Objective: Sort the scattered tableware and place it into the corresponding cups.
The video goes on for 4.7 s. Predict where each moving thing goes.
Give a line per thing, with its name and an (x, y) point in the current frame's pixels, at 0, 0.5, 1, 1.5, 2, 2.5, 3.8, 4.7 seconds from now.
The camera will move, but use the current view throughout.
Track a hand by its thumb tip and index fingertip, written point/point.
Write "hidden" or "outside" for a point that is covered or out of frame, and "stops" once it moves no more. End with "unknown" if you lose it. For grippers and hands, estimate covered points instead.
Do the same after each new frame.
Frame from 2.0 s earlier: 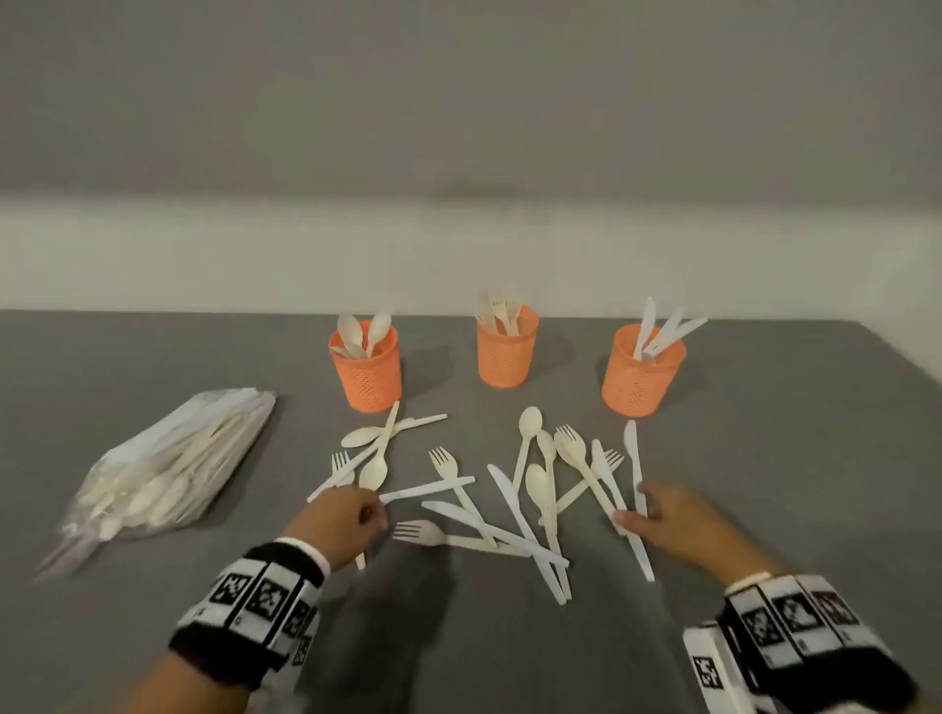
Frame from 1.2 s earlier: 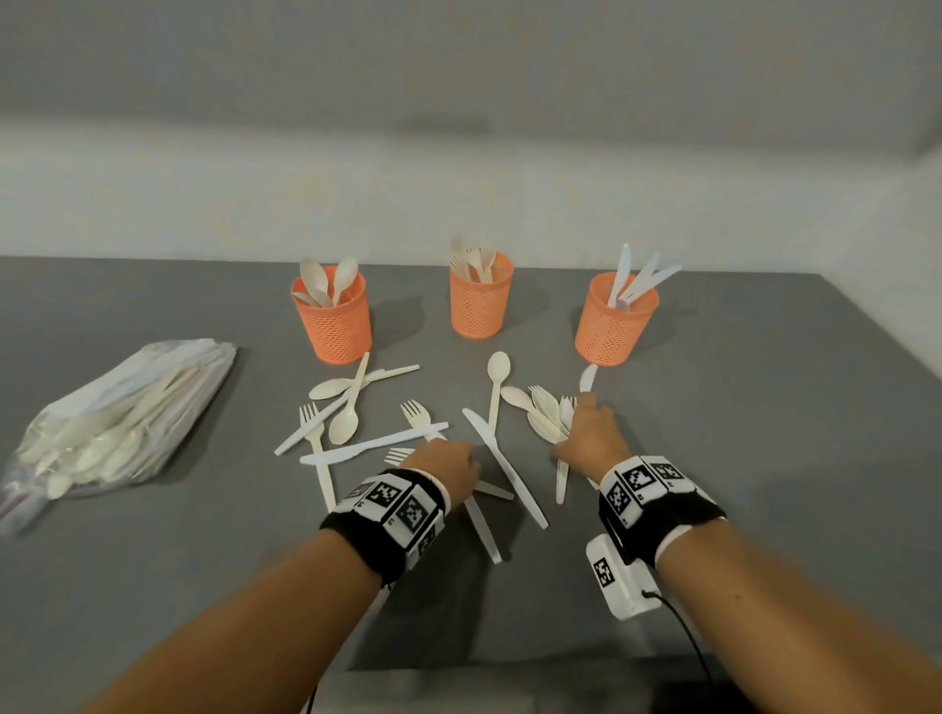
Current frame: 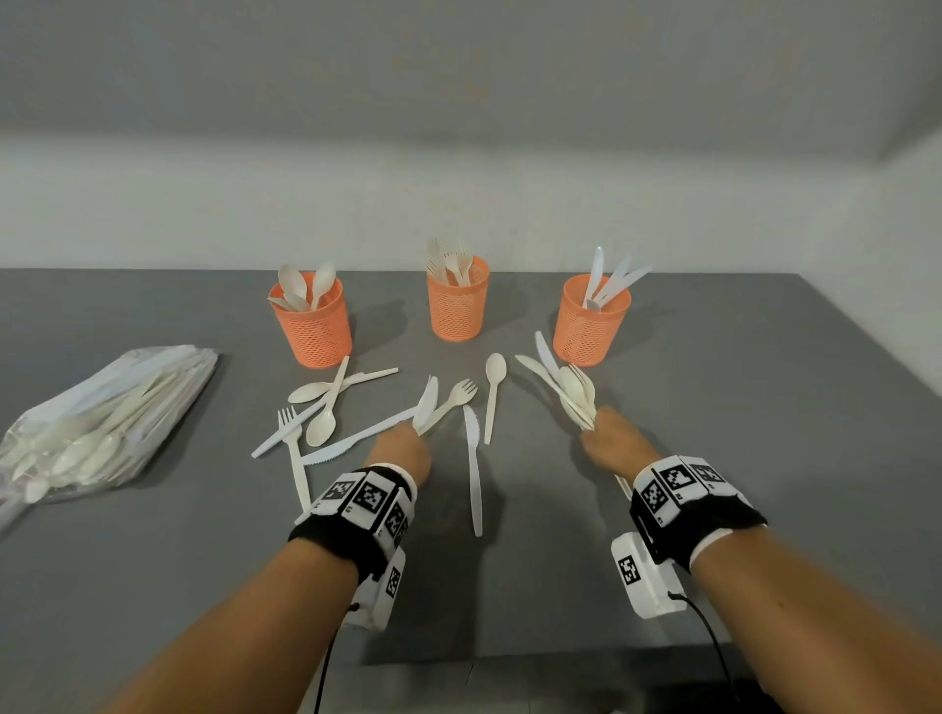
bunch of white plastic cutlery: (577, 405) (492, 362) (416, 355) (391, 361) (384, 355) (369, 360) (452, 307) (486, 328)
small bunch of plastic forks and a knife: (433, 412) (451, 397) hidden hidden hidden hidden hidden hidden
white plastic knife: (474, 471) (474, 471) (474, 471) (474, 471) (474, 471) (501, 390) (548, 366) (665, 155)
cream plastic spoon: (492, 395) (492, 395) (492, 395) (492, 395) (475, 379) (486, 383) hidden hidden
left hand: (414, 441)/(413, 443) (448, 421)/(458, 429) (453, 364)/(442, 360) (423, 351)/(433, 359) (408, 346)/(406, 345) (403, 351)/(399, 348) (480, 291)/(483, 289) (520, 345)/(520, 343)
right hand: (591, 433)/(593, 427) (472, 382)/(461, 376) (409, 380)/(399, 383) (405, 410)/(397, 361) (462, 426)/(479, 429) (501, 397)/(508, 397) (539, 368)/(537, 378) (650, 153)/(631, 165)

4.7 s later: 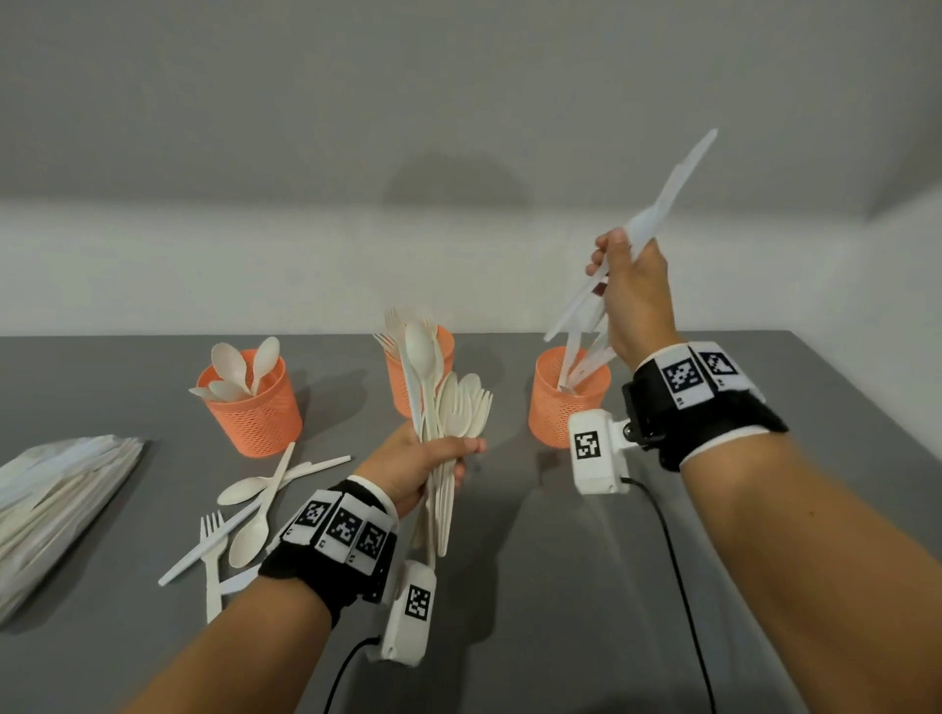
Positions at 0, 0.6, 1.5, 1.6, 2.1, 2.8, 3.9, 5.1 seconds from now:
bunch of white plastic cutlery: (439, 427) (442, 419) (430, 400) (435, 400) (437, 404) (404, 405) (341, 417) (224, 327)
white plastic knife: hidden hidden (541, 275) (580, 279) hidden hidden hidden hidden
bunch of cream plastic forks: hidden hidden hidden hidden hidden (450, 398) (456, 248) (408, 342)
left hand: (480, 446)/(479, 443) (478, 411)/(475, 411) (455, 416)/(433, 395) (462, 413)/(449, 396) (467, 400)/(469, 403) (439, 396)/(452, 388) (381, 423)/(387, 426) (259, 323)/(237, 315)
right hand: (620, 230)/(599, 243) (552, 288)/(554, 267) (540, 239)/(540, 273) (583, 243)/(585, 273) (529, 329)/(515, 322) (432, 353)/(415, 368) (449, 220)/(444, 215) unknown

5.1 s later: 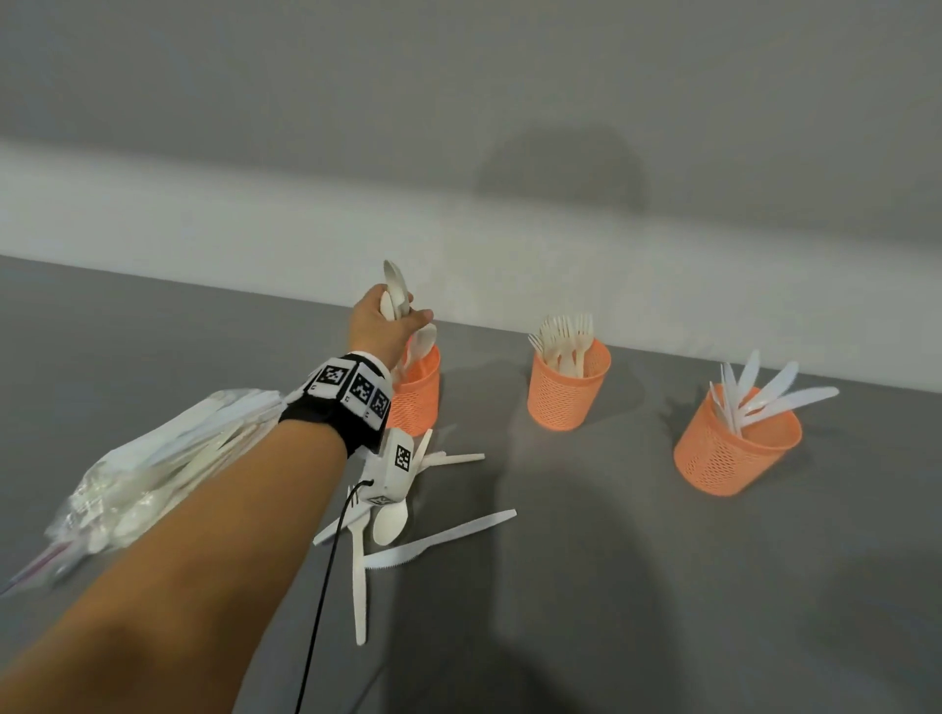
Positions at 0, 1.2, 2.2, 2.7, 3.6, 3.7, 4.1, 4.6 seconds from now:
cream plastic spoon: (430, 461) (430, 461) (430, 461) (430, 461) (478, 440) (490, 429) (586, 436) (639, 420)
cream plastic spoon: (405, 486) (405, 486) (405, 486) (405, 486) (481, 449) (496, 434) (594, 441) (667, 427)
cream plastic fork: (358, 567) (358, 567) (317, 553) (313, 569) (380, 538) (414, 525) (547, 496) (578, 472)
white plastic knife: (341, 521) (377, 497) (351, 495) (348, 483) (397, 448) (424, 429) (551, 438) (653, 429)
white plastic knife: (439, 539) (439, 539) (494, 652) (412, 484) (490, 430) (504, 419) (597, 415) (661, 397)
left hand: (430, 310)/(411, 299) (365, 516)/(338, 513) (319, 544)/(328, 560) (330, 554)/(355, 544) (400, 480)/(425, 502) (428, 467)/(458, 488) (548, 483)/(567, 516) (646, 508)/(644, 522)

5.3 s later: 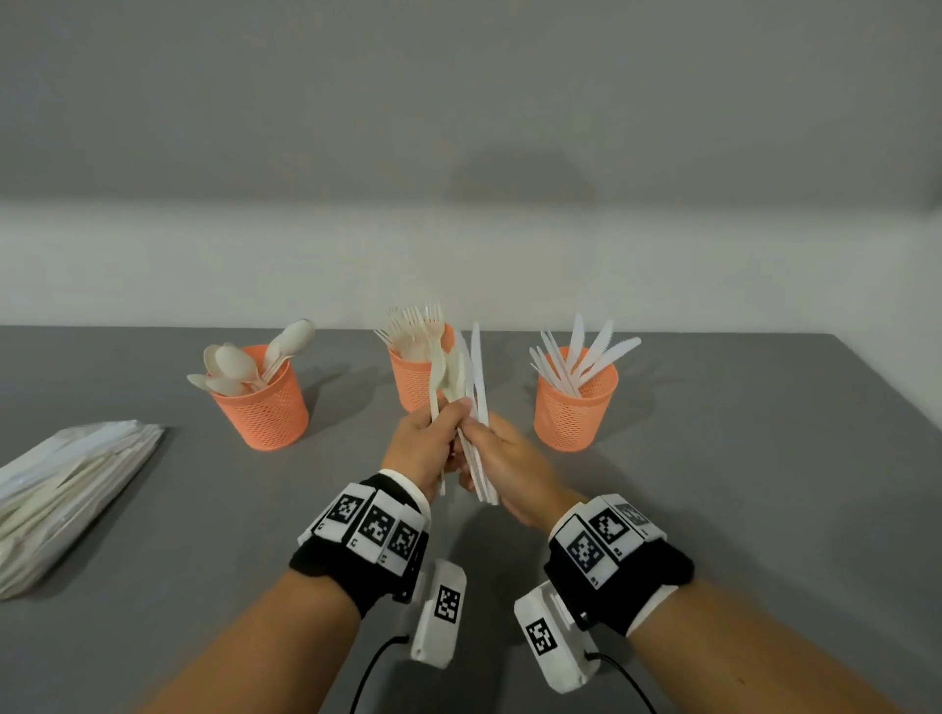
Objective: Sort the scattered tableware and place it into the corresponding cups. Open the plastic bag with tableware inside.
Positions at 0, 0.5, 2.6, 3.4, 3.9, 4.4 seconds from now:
white plastic knife: (480, 412) (583, 288) hidden hidden hidden hidden
white plastic knife: (471, 412) (584, 293) hidden hidden hidden hidden
left hand: (470, 399)/(475, 421) (450, 382)/(459, 382) unknown
right hand: (459, 411)/(434, 415) (567, 302)/(557, 317) unknown

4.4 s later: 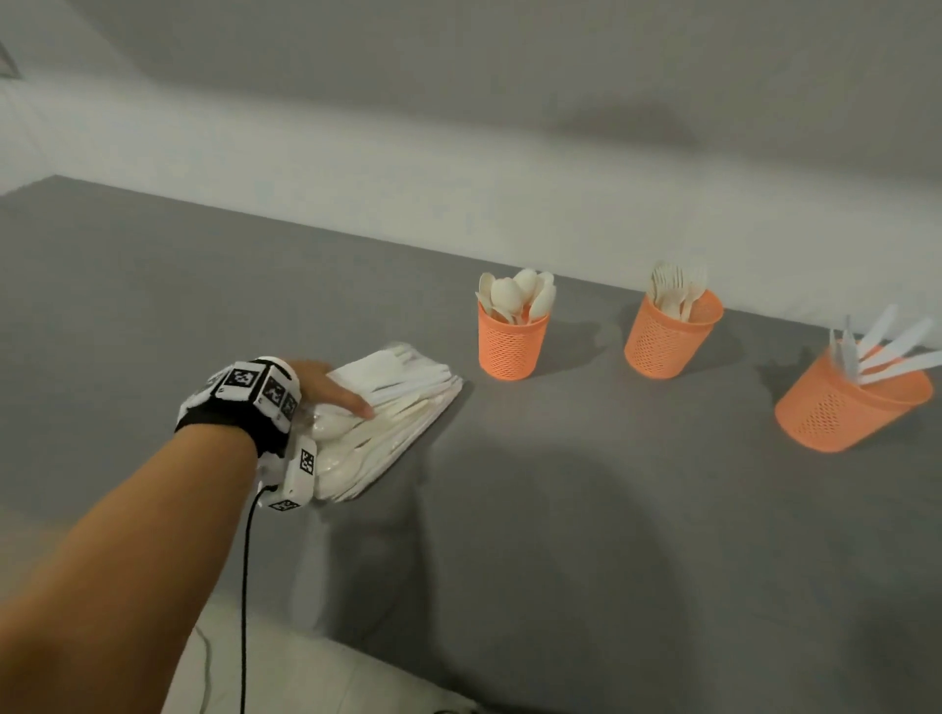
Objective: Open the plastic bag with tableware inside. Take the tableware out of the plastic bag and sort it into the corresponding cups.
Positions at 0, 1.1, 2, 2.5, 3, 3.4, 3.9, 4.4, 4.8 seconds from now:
clear zip bag of cutlery: hidden hidden (588, 480) (585, 484) (594, 455) (602, 461) (593, 464) (595, 458) (597, 456)

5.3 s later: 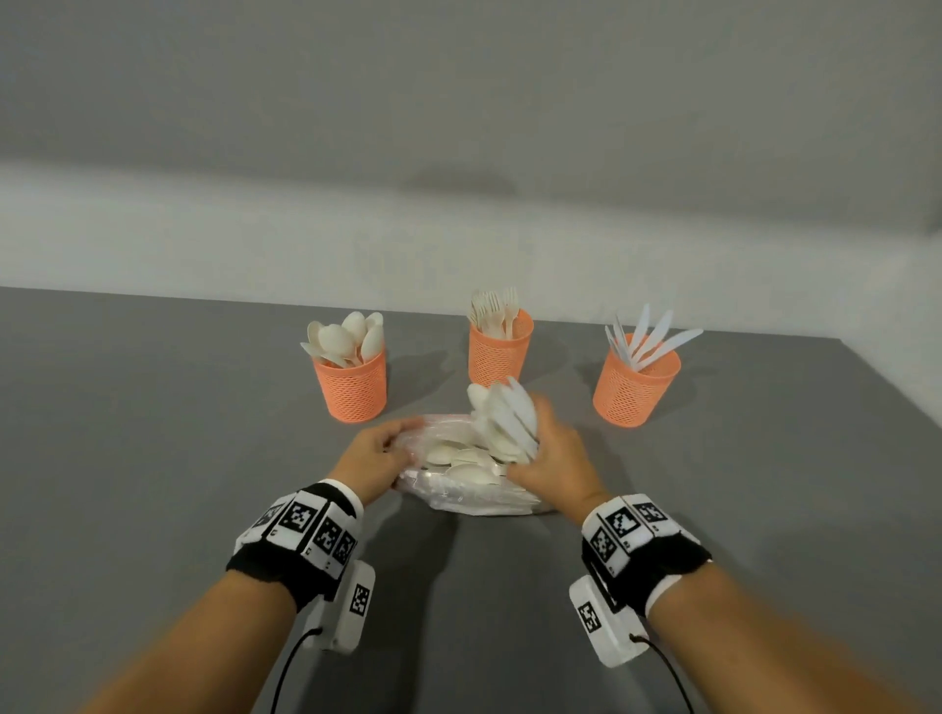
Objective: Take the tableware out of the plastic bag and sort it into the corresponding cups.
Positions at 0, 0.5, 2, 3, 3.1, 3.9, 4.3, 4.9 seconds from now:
clear zip bag of cutlery: (464, 471) (497, 486) (507, 510) stops
thick bunch of mixed plastic cutlery: (508, 424) (563, 385) (472, 348) (521, 355) (523, 358) (530, 350) (521, 349) (515, 348)
few white plastic knives: hidden hidden (505, 356) (619, 318) (682, 274) (635, 339) stops
left hand: (408, 457)/(422, 422) (485, 481)/(467, 437) (504, 354)/(516, 371) (556, 377)/(551, 364) (559, 379)/(553, 363) (562, 370)/(576, 349) (554, 362)/(569, 361) (543, 367)/(557, 361)
right hand: (504, 463)/(511, 395) (528, 380)/(559, 337) (483, 378)/(485, 364) (605, 326)/(598, 335) (661, 297)/(654, 303) (547, 345)/(533, 348) (551, 337)/(546, 347) (550, 326)/(529, 334)

